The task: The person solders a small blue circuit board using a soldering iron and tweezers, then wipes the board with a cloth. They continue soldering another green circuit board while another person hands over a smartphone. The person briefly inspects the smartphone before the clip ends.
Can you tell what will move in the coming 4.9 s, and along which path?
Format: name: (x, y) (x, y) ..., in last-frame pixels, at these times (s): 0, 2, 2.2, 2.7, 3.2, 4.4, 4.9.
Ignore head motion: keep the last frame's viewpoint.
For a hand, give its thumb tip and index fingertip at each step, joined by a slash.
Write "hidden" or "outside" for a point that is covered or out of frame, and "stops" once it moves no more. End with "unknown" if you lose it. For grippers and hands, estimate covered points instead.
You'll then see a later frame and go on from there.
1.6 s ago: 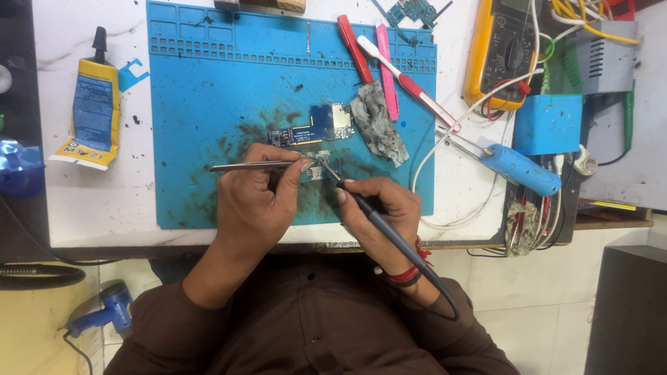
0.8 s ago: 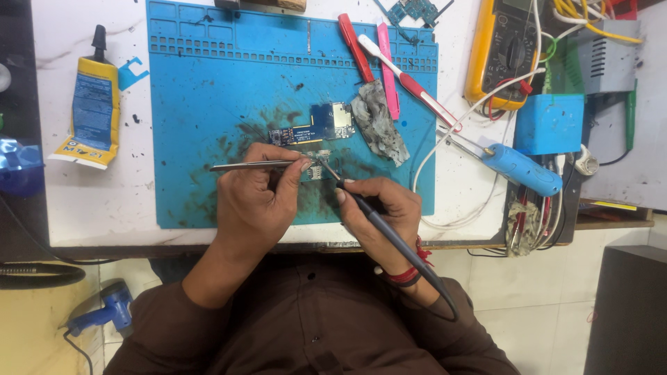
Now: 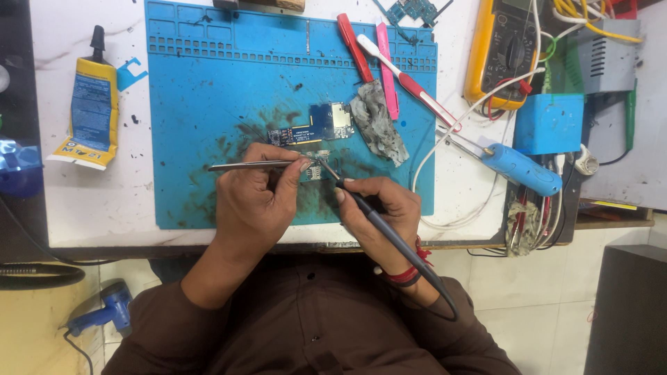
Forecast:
dark grey soldering iron: (381, 223) (365, 21) (433, 63) (403, 250) (389, 228) (382, 223) (381, 223)
metal tweezers: (260, 165) (136, 178) (186, 175) (247, 174) (258, 173) stops
left hand: (303, 159)/(292, 158) (163, 166)/(161, 154) (234, 167)/(226, 160) (300, 167)/(294, 159) (302, 166)/(296, 161) stops
right hand: (341, 193)/(348, 185) outside (460, 76)/(437, 37) (372, 222)/(377, 215) (351, 201)/(359, 191) (343, 194)/(352, 188) (343, 194)/(352, 188)

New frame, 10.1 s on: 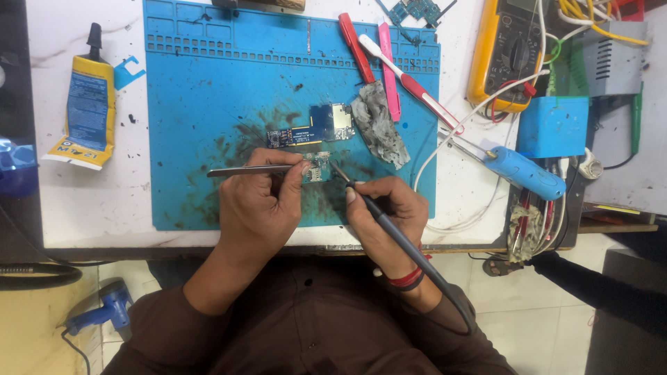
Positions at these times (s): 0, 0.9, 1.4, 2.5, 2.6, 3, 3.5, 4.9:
dark grey soldering iron: (387, 224) (354, 221) (350, 210) (345, 212) (346, 213) (344, 212) (378, 223) (377, 235)
metal tweezers: (260, 169) (238, 177) (229, 176) (223, 179) (223, 179) (222, 180) (239, 177) (266, 174)
green circuit board: (314, 167) (307, 161) (314, 147) (309, 136) stops
blue circuit board: (314, 127) (314, 127) (314, 127) (321, 110) (320, 108) (320, 106) (315, 110) (315, 110)
left hand: (303, 163)/(295, 161) (290, 170)/(281, 156) (280, 166)/(265, 156) (273, 170)/(260, 161) (273, 170)/(260, 161) (272, 169)/(260, 158) (292, 169)/(283, 156) (305, 166)/(298, 160)
right hand: (352, 192)/(360, 189) (333, 188)/(340, 152) (328, 183)/(347, 151) (320, 176)/(340, 143) (321, 180)/(340, 144) (321, 175)/(340, 141) (348, 187)/(365, 157) (339, 199)/(348, 190)

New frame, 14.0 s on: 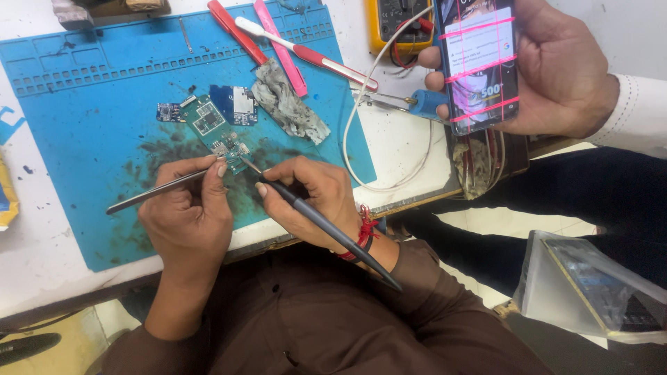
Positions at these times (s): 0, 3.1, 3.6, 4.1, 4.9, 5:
metal tweezers: (168, 186) (107, 177) stops
smartphone with pink rubber bands: (478, 54) (449, 39) (452, 80) (326, 113) (212, 181) (209, 181)
right hand: (262, 188)/(272, 176) (493, 122)/(455, 104) (455, 147)/(440, 142) (344, 195)/(333, 189) (269, 264)/(267, 252) (270, 264)/(267, 249)

